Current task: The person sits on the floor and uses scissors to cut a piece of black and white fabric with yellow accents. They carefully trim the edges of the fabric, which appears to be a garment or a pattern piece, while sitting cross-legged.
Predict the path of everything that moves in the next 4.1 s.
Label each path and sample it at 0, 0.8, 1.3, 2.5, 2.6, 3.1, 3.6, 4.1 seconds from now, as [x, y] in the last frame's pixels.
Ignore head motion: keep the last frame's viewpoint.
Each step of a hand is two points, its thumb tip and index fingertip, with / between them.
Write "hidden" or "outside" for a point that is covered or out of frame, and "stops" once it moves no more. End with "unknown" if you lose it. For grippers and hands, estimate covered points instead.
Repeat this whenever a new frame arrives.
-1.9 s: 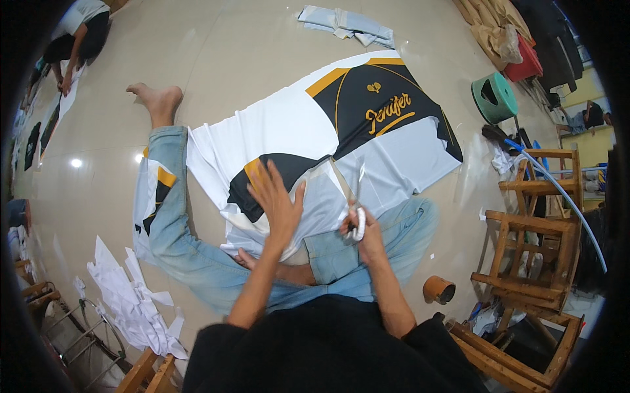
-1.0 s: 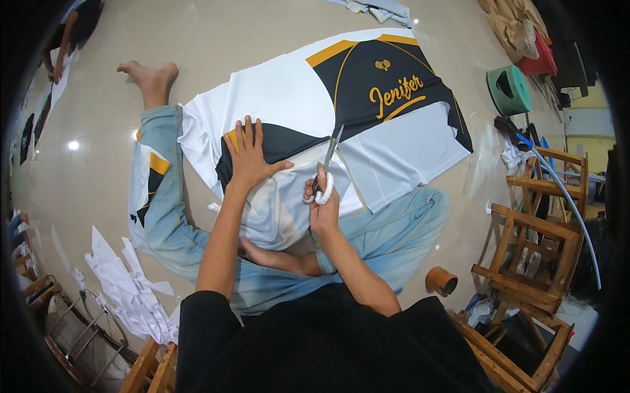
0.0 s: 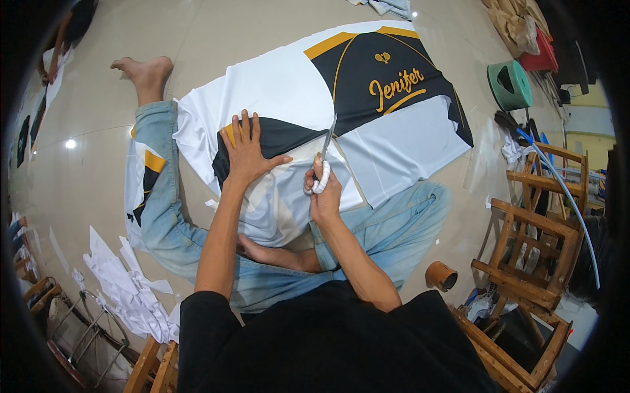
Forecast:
white-handled scissors: [323, 159] [341, 144] [344, 145] [348, 120] [347, 118] [345, 107] [344, 99] [338, 89]
right hand: [318, 161]/[314, 157] [338, 147]/[332, 151] [342, 147]/[337, 147] [345, 125]/[342, 124] [344, 121]/[341, 120] [342, 111]/[339, 110] [342, 101]/[339, 103] [336, 88]/[334, 93]

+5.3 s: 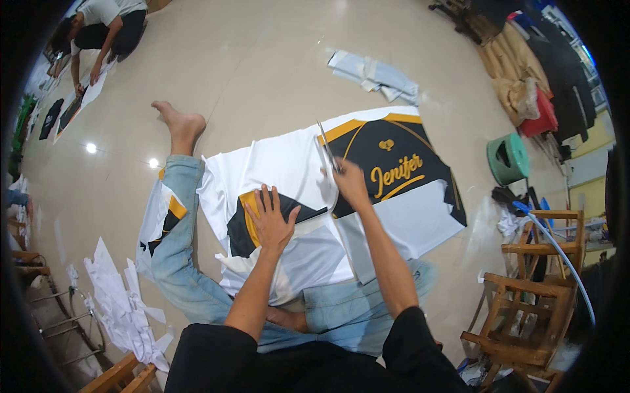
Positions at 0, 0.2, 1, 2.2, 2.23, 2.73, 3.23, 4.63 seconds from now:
white-handled scissors: [331, 155] [376, 220] [367, 260] [449, 212] [449, 210] [444, 213] stops
black and yellow "Jenifer" fabric panel: [394, 182] [398, 182] [376, 200] [365, 180] [362, 180] [353, 187] [347, 199] [340, 210]
white fabric piece with black and yellow patch: hidden [270, 214] [216, 209] stops
left hand: [296, 210]/[271, 189] [281, 211]/[259, 188] [327, 181]/[332, 160] [310, 123]/[314, 108] [311, 118]/[314, 102] [318, 94]/[315, 95] [269, 177]/[268, 178] [270, 211]/[271, 200]
right hand: [324, 172]/[332, 166] [373, 233]/[387, 217] [356, 271]/[368, 257] [446, 224]/[451, 221] [446, 224]/[451, 221] [445, 156]/[450, 159] [455, 223]/[443, 223] [331, 248]/[311, 247]

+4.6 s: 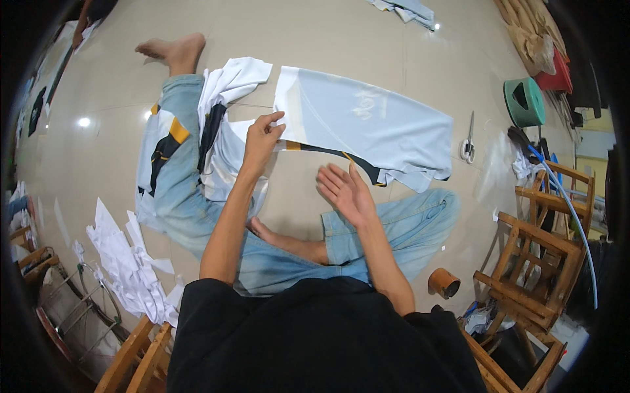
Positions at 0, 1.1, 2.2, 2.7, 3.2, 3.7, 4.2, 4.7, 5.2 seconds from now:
black and yellow "Jenifer" fabric panel: [364, 123] [357, 122] [354, 127] [356, 125] [352, 116] [356, 116] [365, 110] stops
left hand: [285, 126]/[285, 115] [273, 145]/[276, 130] [269, 145]/[274, 131] [305, 144]/[306, 120] [279, 87]/[276, 70] [296, 95]/[292, 73] [293, 100]/[287, 81] [291, 145]/[286, 147] [290, 141]/[285, 146]
right hand: [354, 165]/[330, 166] [359, 148]/[359, 161] [346, 161]/[355, 162] [299, 178]/[310, 145] [307, 177]/[315, 148] [404, 145]/[425, 147] [409, 130]/[425, 120] [420, 151]/[425, 158] [418, 149]/[419, 158]

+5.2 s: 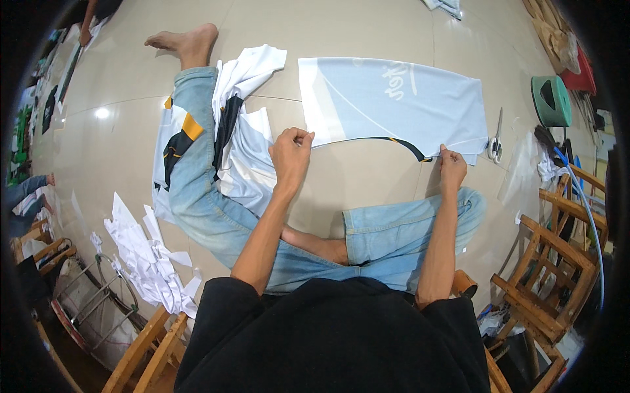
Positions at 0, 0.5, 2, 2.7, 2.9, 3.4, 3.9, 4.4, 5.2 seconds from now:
black and yellow "Jenifer" fabric panel: [394, 101] [397, 102] [396, 100] [388, 106] [385, 104] [384, 104] [383, 105] [382, 107] [378, 112]
left hand: [312, 135]/[306, 139] [315, 135]/[309, 140] [318, 130]/[313, 135] [308, 104]/[302, 105] [296, 103]/[291, 100] [294, 138]/[291, 136] [294, 141]/[290, 139] [292, 144]/[287, 143] [293, 147]/[287, 145]
right hand: [445, 146]/[445, 155] [448, 146]/[450, 151] [450, 145]/[453, 154] [457, 145]/[458, 140] [448, 147]/[447, 143] [429, 159]/[427, 156] [429, 161]/[427, 157] [431, 161]/[429, 157] [317, 131]/[329, 93]

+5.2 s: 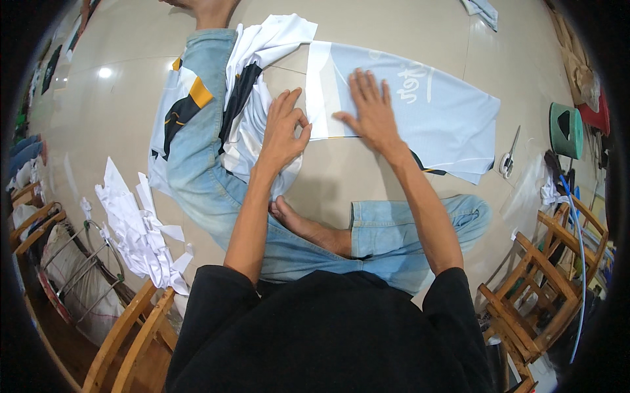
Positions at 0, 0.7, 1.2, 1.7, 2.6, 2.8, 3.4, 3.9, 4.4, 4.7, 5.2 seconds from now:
black and yellow "Jenifer" fabric panel: [404, 105] [405, 104] [419, 92] [420, 89] [420, 88] [421, 88] [420, 90] stops
left hand: [308, 127]/[302, 124] [411, 118]/[409, 89] [370, 91]/[364, 68] [341, 115]/[331, 115] [337, 111]/[329, 116] [338, 112]/[329, 114] [338, 113]/[328, 117] [336, 112]/[326, 116] [330, 105]/[322, 109] [331, 111]/[323, 112] [342, 115]/[332, 101]
right hand: [336, 114]/[354, 76] [445, 106]/[468, 100] [424, 101]/[447, 84] [459, 144]/[465, 148] [471, 144]/[469, 151] [467, 143]/[467, 150] [472, 147]/[470, 151] [476, 148]/[475, 148] [483, 148]/[481, 143] [467, 147]/[466, 145] [465, 146]/[465, 143]

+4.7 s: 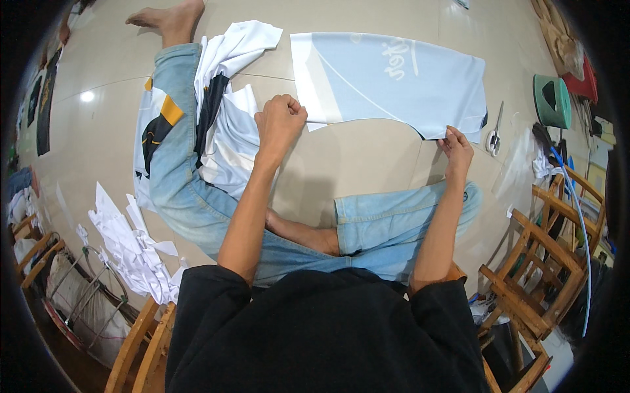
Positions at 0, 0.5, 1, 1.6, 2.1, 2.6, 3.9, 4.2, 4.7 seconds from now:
white-handled scissors: [495, 134] [495, 134] [495, 134] [495, 134] [495, 134] [492, 137] [337, 160] stops
left hand: [303, 110]/[295, 113] [314, 112]/[302, 101] [307, 113]/[300, 105] [310, 122]/[305, 105] [313, 126]/[307, 109] [307, 124]/[303, 109] [307, 124]/[302, 103] stops
right hand: [449, 130]/[448, 128] [447, 128]/[447, 126] [445, 130]/[445, 127] [463, 136]/[463, 135] [492, 162]/[495, 161] [489, 137]/[499, 136] [331, 172]/[333, 157] stops

